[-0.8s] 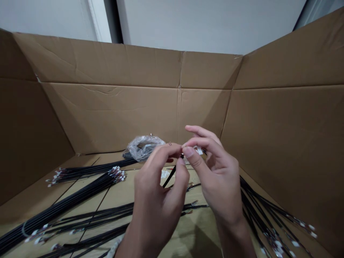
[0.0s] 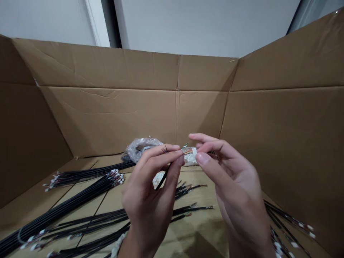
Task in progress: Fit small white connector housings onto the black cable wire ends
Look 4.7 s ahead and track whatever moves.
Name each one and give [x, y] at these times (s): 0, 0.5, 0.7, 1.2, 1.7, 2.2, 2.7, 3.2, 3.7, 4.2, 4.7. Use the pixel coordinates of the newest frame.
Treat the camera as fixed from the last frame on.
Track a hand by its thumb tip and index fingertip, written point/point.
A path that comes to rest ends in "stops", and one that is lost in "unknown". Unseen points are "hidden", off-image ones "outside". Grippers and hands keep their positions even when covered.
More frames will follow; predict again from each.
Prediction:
black cable with colored wire ends: [163, 179] [160, 180] [168, 159] [155, 184] [164, 160] [164, 160] [165, 160] [165, 160] [166, 159] [164, 161] [150, 178]
small white connector housing: [195, 152] [195, 152] [197, 154] [193, 156] [188, 157] [188, 158] [188, 158] [188, 159] [187, 161] [186, 163] [182, 161]
left hand: [177, 161]/[185, 156] [173, 161]/[186, 159] [174, 166]/[192, 166] [177, 163]/[185, 166] [171, 163]/[181, 167] [172, 163]/[183, 164] [172, 163]/[184, 164] [172, 163]/[184, 166] [172, 163]/[181, 167] [171, 163]/[182, 165] [168, 159]/[177, 158]
right hand: [196, 150]/[196, 158] [194, 149]/[192, 158] [197, 151]/[197, 164] [191, 151]/[192, 163] [186, 153]/[187, 163] [187, 153]/[188, 164] [187, 154]/[187, 164] [186, 156]/[187, 166] [185, 159]/[187, 168] [185, 161]/[186, 171] [182, 159]/[183, 166]

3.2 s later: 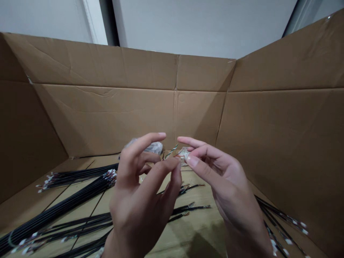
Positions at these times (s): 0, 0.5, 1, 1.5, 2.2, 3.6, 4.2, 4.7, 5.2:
black cable with colored wire ends: [164, 158] [164, 158] [163, 159] [148, 176] [156, 172] [161, 161] [147, 184] [157, 186] [160, 179]
small white connector housing: [187, 158] [186, 160] [184, 161] [180, 160] [184, 159] [175, 155] [176, 149] [188, 154] [190, 161]
left hand: [170, 162]/[183, 164] [170, 162]/[179, 165] [169, 161]/[180, 163] [167, 158]/[176, 157] [178, 162]/[178, 171] [156, 156]/[154, 151] [158, 158]/[173, 160] [174, 167]/[181, 170] [171, 171]/[178, 180]
right hand: [185, 155]/[185, 164] [184, 158]/[186, 166] [183, 160]/[184, 170] [180, 158]/[181, 165] [182, 156]/[182, 166] [185, 159]/[185, 165] [184, 161]/[184, 165] [186, 153]/[186, 163] [186, 156]/[191, 170]

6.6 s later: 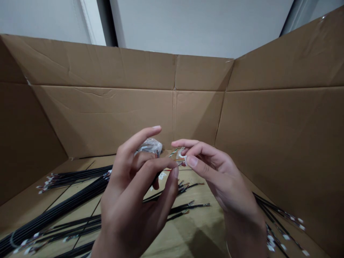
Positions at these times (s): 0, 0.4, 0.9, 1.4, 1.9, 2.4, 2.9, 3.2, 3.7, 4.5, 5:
black cable with colored wire ends: [156, 178] [155, 178] [154, 178] [154, 178] [154, 178] [152, 182] [155, 186] [159, 188] [152, 158] [158, 169] [157, 172]
small white connector housing: [186, 161] [186, 161] [185, 161] [185, 162] [184, 162] [183, 164] [191, 168] [196, 172] [167, 150] [163, 149] [164, 149]
left hand: [165, 166]/[176, 169] [165, 164]/[175, 168] [164, 164]/[177, 166] [165, 166]/[175, 168] [168, 165]/[178, 167] [163, 169]/[174, 172] [169, 170]/[179, 175] [173, 171]/[183, 179] [159, 159]/[174, 165] [172, 162]/[174, 173] [174, 164]/[179, 172]
right hand: [182, 156]/[184, 167] [182, 156]/[183, 167] [182, 156]/[184, 169] [182, 158]/[183, 168] [182, 159]/[183, 168] [179, 159]/[180, 172] [190, 149]/[186, 152] [185, 154]/[185, 154] [180, 153]/[180, 162] [180, 161]/[177, 165] [178, 161]/[178, 167]

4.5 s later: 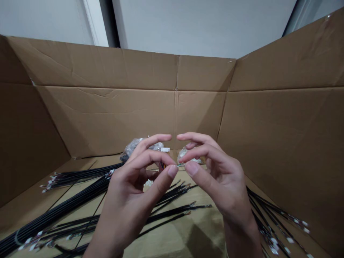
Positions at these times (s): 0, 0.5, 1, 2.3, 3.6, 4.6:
black cable with colored wire ends: [160, 170] [159, 173] [160, 172] [154, 199] [151, 193] [154, 173]
small white connector housing: [165, 150] [166, 150] [165, 149] [172, 155] [159, 147] [155, 143]
left hand: [174, 163]/[176, 174] [176, 165]/[181, 173] [182, 164]/[177, 173] [190, 170]/[181, 186] [176, 156]/[172, 166] [173, 152]/[175, 160]
right hand: [182, 162]/[179, 166] [180, 162]/[180, 168] [178, 164]/[179, 169] [177, 155]/[170, 154] [174, 156]/[173, 160] [175, 153]/[174, 154]

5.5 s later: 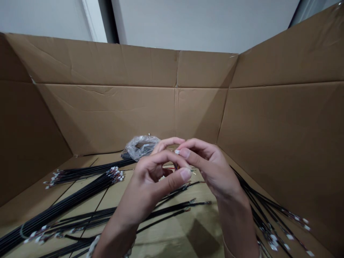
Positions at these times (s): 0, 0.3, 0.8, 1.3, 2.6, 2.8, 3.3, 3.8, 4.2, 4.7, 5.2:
black cable with colored wire ends: [163, 179] [155, 189] [148, 195] [153, 186] [147, 188] [148, 188] [148, 188] [147, 188] [150, 188] [152, 191] [153, 191]
small white connector housing: [177, 152] [179, 154] [175, 159] [178, 164] [179, 165] [179, 165] [179, 165] [180, 166] [181, 168] [184, 171] [184, 171]
left hand: [193, 170]/[188, 179] [180, 156]/[172, 173] [178, 161]/[174, 175] [187, 158]/[179, 163] [176, 167]/[174, 181] [176, 164]/[175, 176] [170, 165]/[176, 177] [170, 166]/[176, 178] [171, 168]/[177, 181] [172, 169]/[179, 183] [171, 170]/[179, 185]
right hand: [176, 151]/[178, 154] [176, 156]/[178, 158] [175, 160]/[176, 159] [177, 162]/[179, 160] [174, 168]/[176, 144] [174, 168]/[176, 144] [176, 167]/[177, 143] [177, 170]/[178, 142] [178, 173]/[181, 143] [181, 173]/[181, 144] [180, 174]/[182, 145]

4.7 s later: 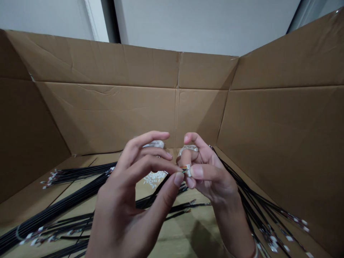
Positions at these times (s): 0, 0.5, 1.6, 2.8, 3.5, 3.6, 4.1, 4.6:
black cable with colored wire ends: [156, 191] [158, 191] [159, 189] [147, 193] [151, 197] [151, 198] [160, 201] [166, 165]
small white connector housing: [189, 171] [189, 171] [186, 169] [173, 161] [174, 164] [174, 165] [184, 159] [181, 152]
left hand: [176, 169]/[184, 183] [175, 170]/[184, 185] [175, 169]/[181, 183] [173, 157]/[171, 170] [176, 162]/[170, 173] [176, 163]/[170, 173] [171, 160]/[167, 171] [175, 158]/[176, 164]
right hand: [186, 173]/[185, 144] [185, 174]/[186, 145] [183, 171]/[189, 151] [169, 166]/[171, 162] [174, 167]/[174, 174] [173, 168]/[174, 176] [180, 159]/[185, 170] [179, 150]/[178, 156]

